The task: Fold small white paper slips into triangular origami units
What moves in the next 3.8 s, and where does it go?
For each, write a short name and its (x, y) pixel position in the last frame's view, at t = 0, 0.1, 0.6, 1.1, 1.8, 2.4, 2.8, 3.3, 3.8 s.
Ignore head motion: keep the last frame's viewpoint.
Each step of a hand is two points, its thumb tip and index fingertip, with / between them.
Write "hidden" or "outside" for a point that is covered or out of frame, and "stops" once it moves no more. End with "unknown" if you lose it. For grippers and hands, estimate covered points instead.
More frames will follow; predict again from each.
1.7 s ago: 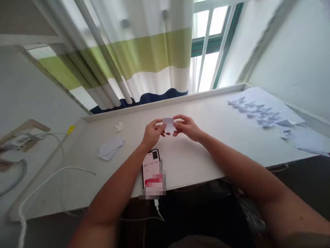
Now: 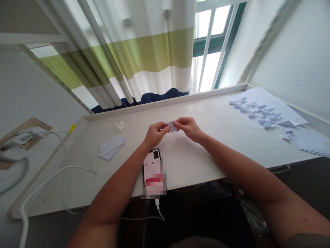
right hand: (172, 123)/(174, 127) (173, 122)/(175, 127) (174, 120)/(174, 128) (169, 126)/(174, 135) (167, 133)/(168, 124) (168, 131)/(170, 124) (169, 131)/(169, 128) (169, 128)/(170, 128) (171, 125)/(172, 123)

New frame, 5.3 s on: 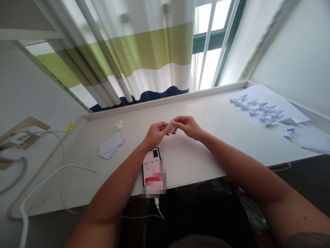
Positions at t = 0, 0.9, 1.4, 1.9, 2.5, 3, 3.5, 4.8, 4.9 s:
left hand: (174, 126)/(174, 128) (173, 125)/(176, 129) (176, 128)/(176, 130) (177, 129)/(177, 131) (176, 126)/(176, 129) (174, 124)/(175, 130) (173, 123)/(174, 128) (170, 121)/(172, 122) (171, 120)/(173, 122)

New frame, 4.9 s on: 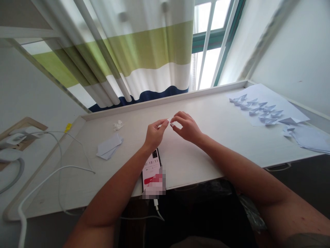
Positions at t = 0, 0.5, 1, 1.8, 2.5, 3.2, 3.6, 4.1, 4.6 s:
left hand: (170, 120)/(172, 122) (168, 119)/(171, 121) (174, 124)/(175, 120) (174, 123)/(176, 125) (172, 122)/(175, 126) (172, 124)/(172, 130) (171, 125)/(170, 131) (172, 124)/(167, 129) (171, 124)/(168, 122)
right hand: (172, 123)/(170, 125) (170, 124)/(167, 125) (170, 121)/(172, 123) (169, 121)/(173, 123) (169, 122)/(175, 127) (177, 112)/(173, 127) (173, 116)/(173, 127) (169, 122)/(171, 122) (168, 126)/(169, 121)

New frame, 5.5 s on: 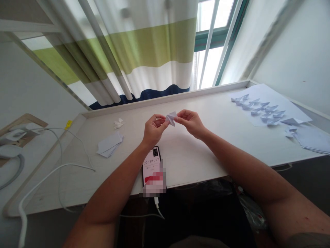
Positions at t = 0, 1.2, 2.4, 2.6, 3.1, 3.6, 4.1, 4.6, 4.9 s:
small folded white paper slip: (172, 118) (172, 121) (169, 124) (169, 124) (169, 126) (177, 124) (173, 120) (171, 123) (170, 123)
left hand: (171, 121)/(165, 120) (174, 123)/(170, 119) (172, 121)/(169, 124) (172, 121)/(169, 123) (173, 120)/(170, 122) (173, 123)/(173, 121) (172, 122)/(171, 121) (172, 121)/(169, 125) (171, 120)/(166, 126)
right hand: (173, 118)/(176, 119) (173, 120)/(171, 112) (169, 123)/(168, 122) (169, 122)/(170, 123) (170, 122)/(171, 124) (173, 119)/(169, 120) (175, 118)/(177, 117) (171, 121)/(174, 124) (171, 121)/(175, 123)

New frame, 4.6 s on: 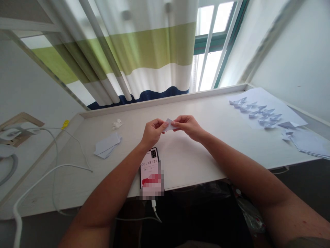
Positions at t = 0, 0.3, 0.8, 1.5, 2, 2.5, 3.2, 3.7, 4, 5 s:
left hand: (171, 122)/(167, 127) (170, 121)/(165, 127) (171, 121)/(171, 125) (169, 120)/(168, 125) (170, 121)/(168, 124) (169, 121)/(166, 124) (170, 124)/(169, 122) (169, 121)/(166, 117) (170, 121)/(165, 119) (173, 125)/(168, 126)
right hand: (170, 123)/(173, 125) (170, 122)/(174, 125) (169, 123)/(173, 126) (166, 128)/(168, 124) (168, 131)/(164, 123) (168, 128)/(167, 130) (169, 125)/(168, 123) (170, 122)/(171, 124) (170, 122)/(173, 121) (168, 125)/(171, 127)

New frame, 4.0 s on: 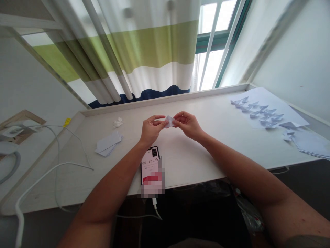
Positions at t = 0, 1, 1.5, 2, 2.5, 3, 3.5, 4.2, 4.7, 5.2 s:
small folded white paper slip: (170, 122) (172, 128) (175, 125) (176, 126) (174, 127) (170, 123) (170, 124) (169, 119) (168, 124) (169, 123)
left hand: (171, 120)/(166, 117) (174, 124)/(169, 125) (170, 124)/(170, 122) (175, 130)/(174, 126) (173, 126)/(172, 127) (172, 124)/(169, 122) (174, 124)/(172, 126) (171, 120)/(170, 123) (169, 124)/(168, 125) (169, 126)/(168, 122)
right hand: (171, 121)/(174, 120) (169, 123)/(172, 126) (173, 118)/(175, 123) (173, 119)/(175, 123) (172, 121)/(171, 121) (171, 121)/(172, 123) (171, 121)/(173, 126) (170, 125)/(166, 124) (171, 129)/(166, 125) (171, 126)/(171, 127)

